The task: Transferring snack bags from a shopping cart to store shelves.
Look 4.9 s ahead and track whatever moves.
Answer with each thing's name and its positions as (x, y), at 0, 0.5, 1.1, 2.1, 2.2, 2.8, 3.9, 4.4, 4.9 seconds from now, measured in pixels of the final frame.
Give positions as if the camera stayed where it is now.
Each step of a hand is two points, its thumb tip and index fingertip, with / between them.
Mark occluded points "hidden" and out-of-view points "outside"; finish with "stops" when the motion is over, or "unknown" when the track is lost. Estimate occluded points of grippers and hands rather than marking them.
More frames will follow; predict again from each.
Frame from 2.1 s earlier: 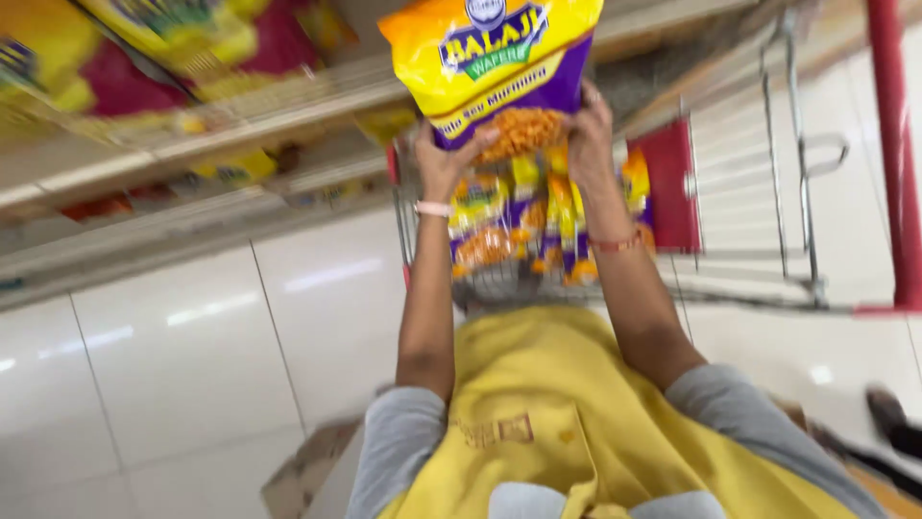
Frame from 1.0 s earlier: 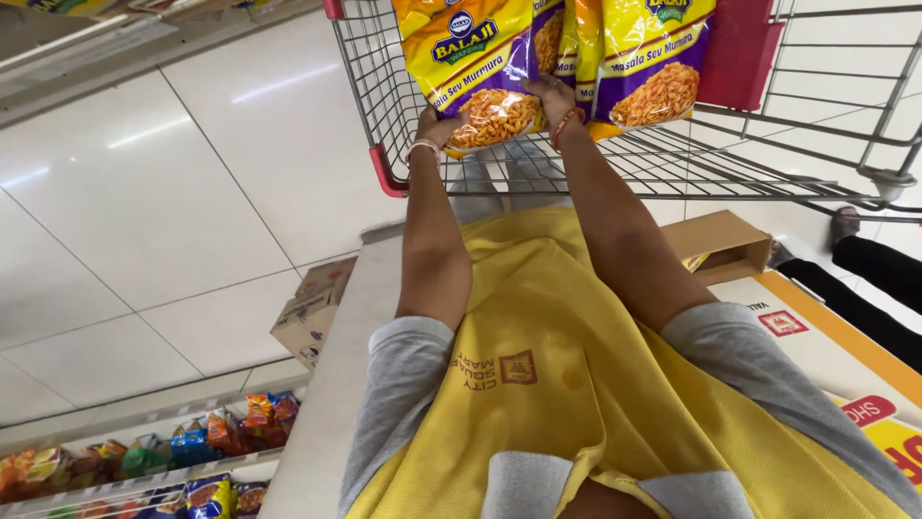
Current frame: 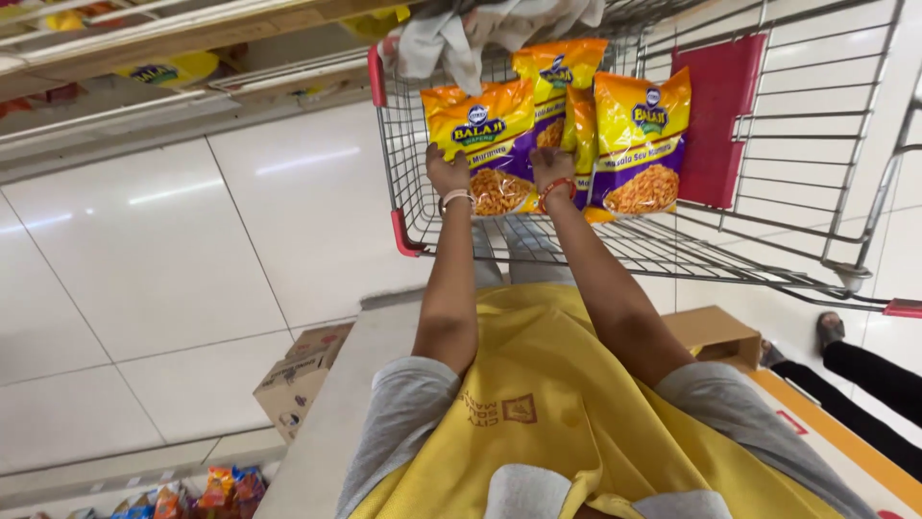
yellow and purple Balaji snack bag: (484, 144) (463, 160) stops
yellow and purple Balaji snack bag: hidden hidden hidden hidden hidden hidden outside outside (468, 36)
left hand: (461, 151)/(436, 141) outside outside outside outside outside outside outside (428, 105)/(409, 44)
right hand: (527, 151)/(535, 159) outside outside outside outside outside outside outside (532, 67)/outside

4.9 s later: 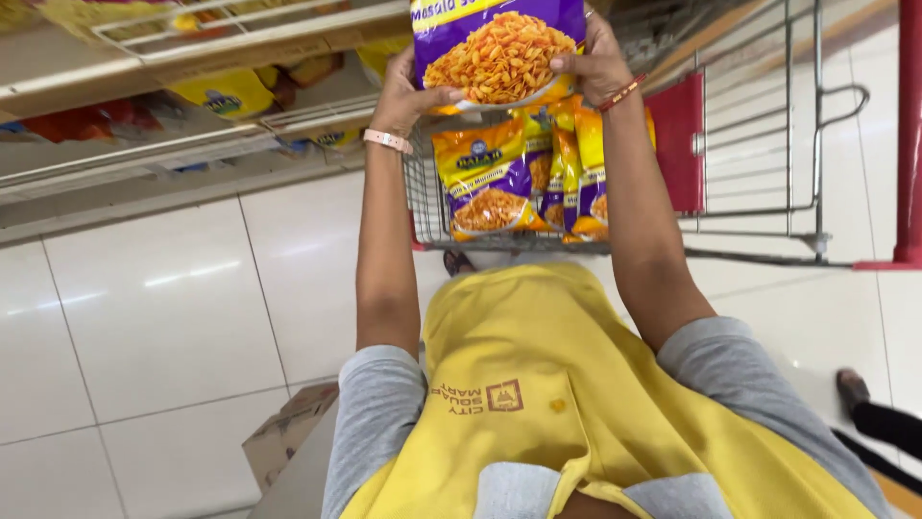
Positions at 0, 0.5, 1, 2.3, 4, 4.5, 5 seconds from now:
yellow and purple Balaji snack bag: (497, 36) (523, 156) (512, 177) (513, 175) (450, 195) stops
yellow and purple Balaji snack bag: hidden hidden hidden hidden outside (499, 87) (517, 176)
left hand: (459, 96)/(446, 47) (490, 205)/(487, 159) (480, 223)/(461, 181) (489, 191)/(485, 180) outside (428, 68)/(409, 75) (470, 134)/(459, 130)
right hand: (547, 65)/(552, 12) (548, 179)/(553, 157) (536, 200)/(549, 178) (532, 190)/(539, 167) outside (572, 88)/(607, 36) (557, 200)/(550, 193)

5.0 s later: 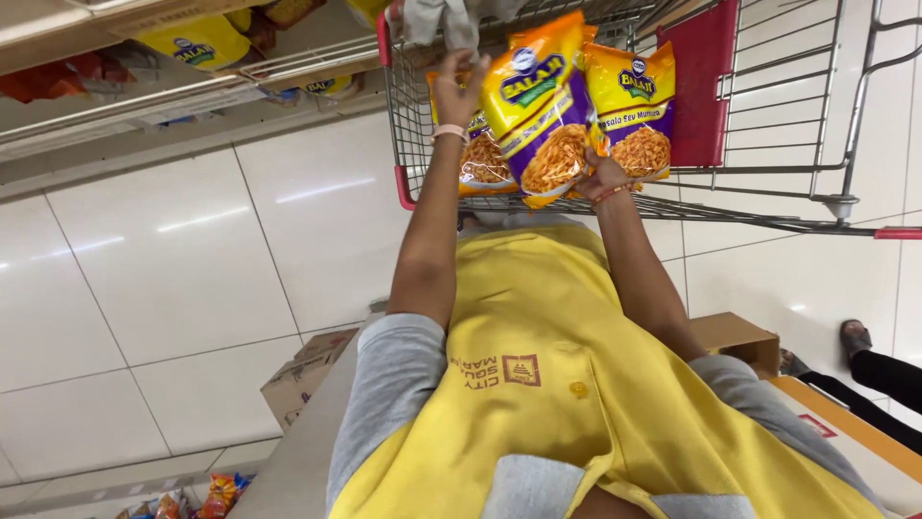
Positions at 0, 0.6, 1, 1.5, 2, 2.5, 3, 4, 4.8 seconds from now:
yellow and purple Balaji snack bag: (540, 112) (539, 113) (542, 116) (523, 95) stops
white cleaning cloth: (444, 23) (444, 23) outside (445, 1) outside outside outside outside outside
left hand: (487, 63)/(474, 59) (474, 59)/(451, 40) (448, 4)/outside (462, 28)/(474, 21) (424, 27)/outside outside outside outside outside
right hand: (586, 139)/(579, 130) (566, 149)/(594, 142) (561, 142)/(568, 127) (535, 58)/(564, 9) outside unknown

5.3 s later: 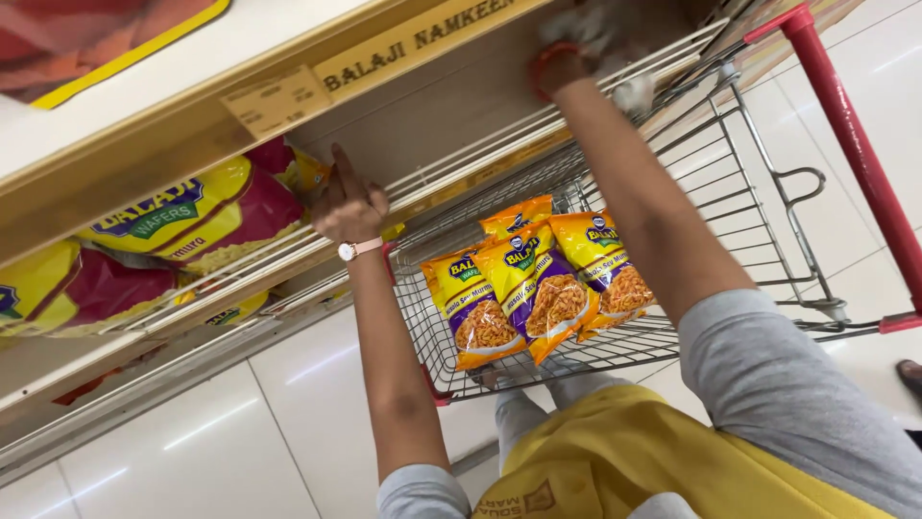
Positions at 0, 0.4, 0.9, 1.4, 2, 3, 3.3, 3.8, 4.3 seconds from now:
white cleaning cloth: (594, 40) (368, 158) (373, 134) (579, 8) outside (601, 3) outside (339, 108) (464, 319)
left hand: (356, 174)/(333, 145) (357, 176)/(335, 150) (364, 177)/(331, 146) (353, 151)/(324, 119) (363, 152)/(331, 127) (350, 150)/(332, 125) (350, 149)/(336, 125) (403, 142)/(310, 113) (465, 308)/(454, 287)
right hand: (522, 95)/(519, 74) (378, 144)/(382, 140) (433, 157)/(429, 156) (561, 44)/(552, 16) (542, 56)/(539, 41) (609, 66)/(602, 37) (545, 47)/(569, 44) (364, 113)/(348, 102) (491, 306)/(483, 292)

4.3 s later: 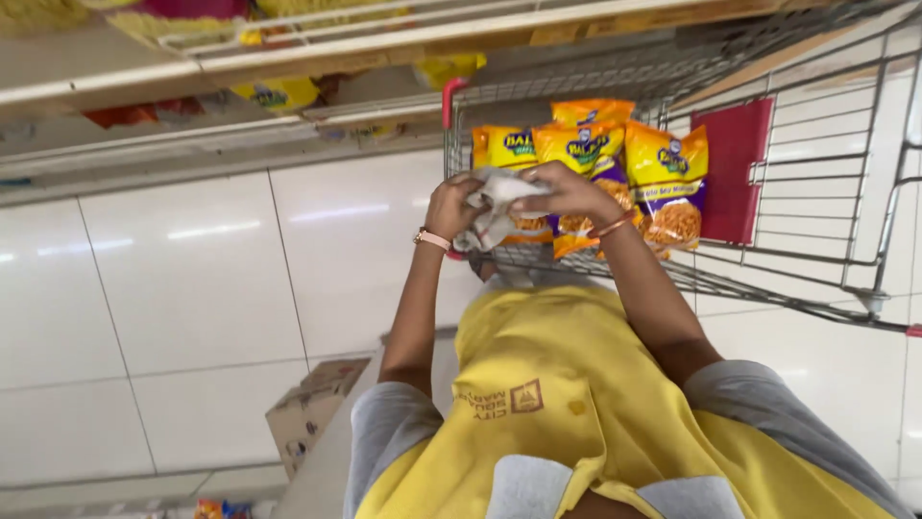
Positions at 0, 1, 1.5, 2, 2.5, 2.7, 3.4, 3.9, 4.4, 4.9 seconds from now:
yellow and purple Balaji snack bag: (583, 170) (583, 170) (581, 190) (555, 183) (559, 172) (558, 172) (605, 186) (635, 179) (631, 111) (638, 148)
white cleaning cloth: (497, 205) (485, 138) (469, 159) (469, 159) (455, 134) (454, 143) (536, 111) (567, 121) (592, 157) (547, 155)
left hand: (488, 208)/(485, 182) (480, 195)/(485, 162) (562, 202)/(549, 209) (544, 175)/(532, 178) (450, 132)/(408, 142) (439, 128)/(434, 155) (593, 168)/(580, 162) (623, 152)/(614, 134) (664, 200)/(667, 169) (570, 136)/(563, 126)
right hand: (517, 214)/(513, 196) (548, 206)/(543, 193) (615, 184)/(622, 192) (568, 188)/(579, 191) (575, 189)/(579, 172) (573, 190)/(581, 168) (605, 198)/(600, 198) (630, 214)/(615, 189) (654, 167)/(648, 143) (662, 162)/(656, 140)

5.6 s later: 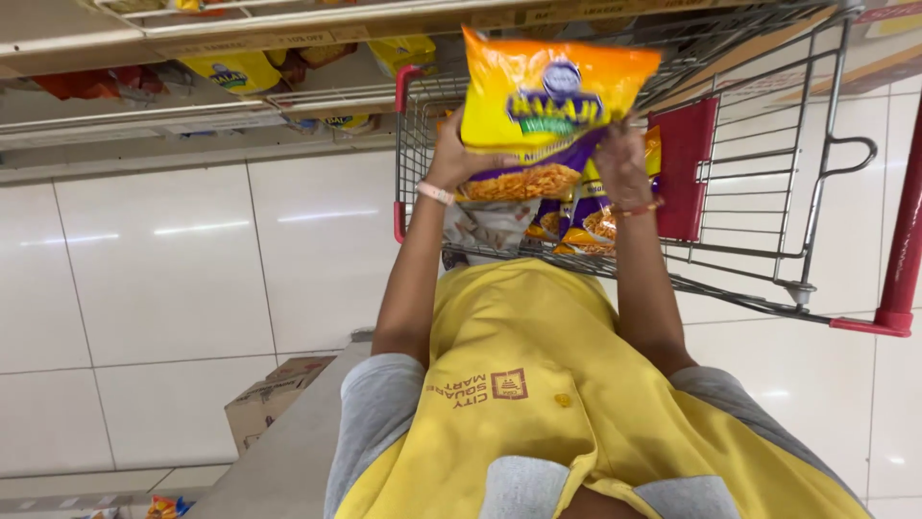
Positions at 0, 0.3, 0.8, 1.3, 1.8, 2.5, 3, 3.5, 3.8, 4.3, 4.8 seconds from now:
yellow and purple Balaji snack bag: (545, 123) (536, 132) (536, 94) outside outside outside outside outside outside outside outside
left hand: (510, 156)/(504, 107) (503, 151)/(489, 109) (455, 80)/(464, 72) (605, 38)/outside outside outside outside outside outside outside outside
right hand: (604, 159)/(611, 108) (579, 128)/(601, 91) (546, 163)/(563, 105) (655, 74)/outside outside outside outside outside outside outside outside

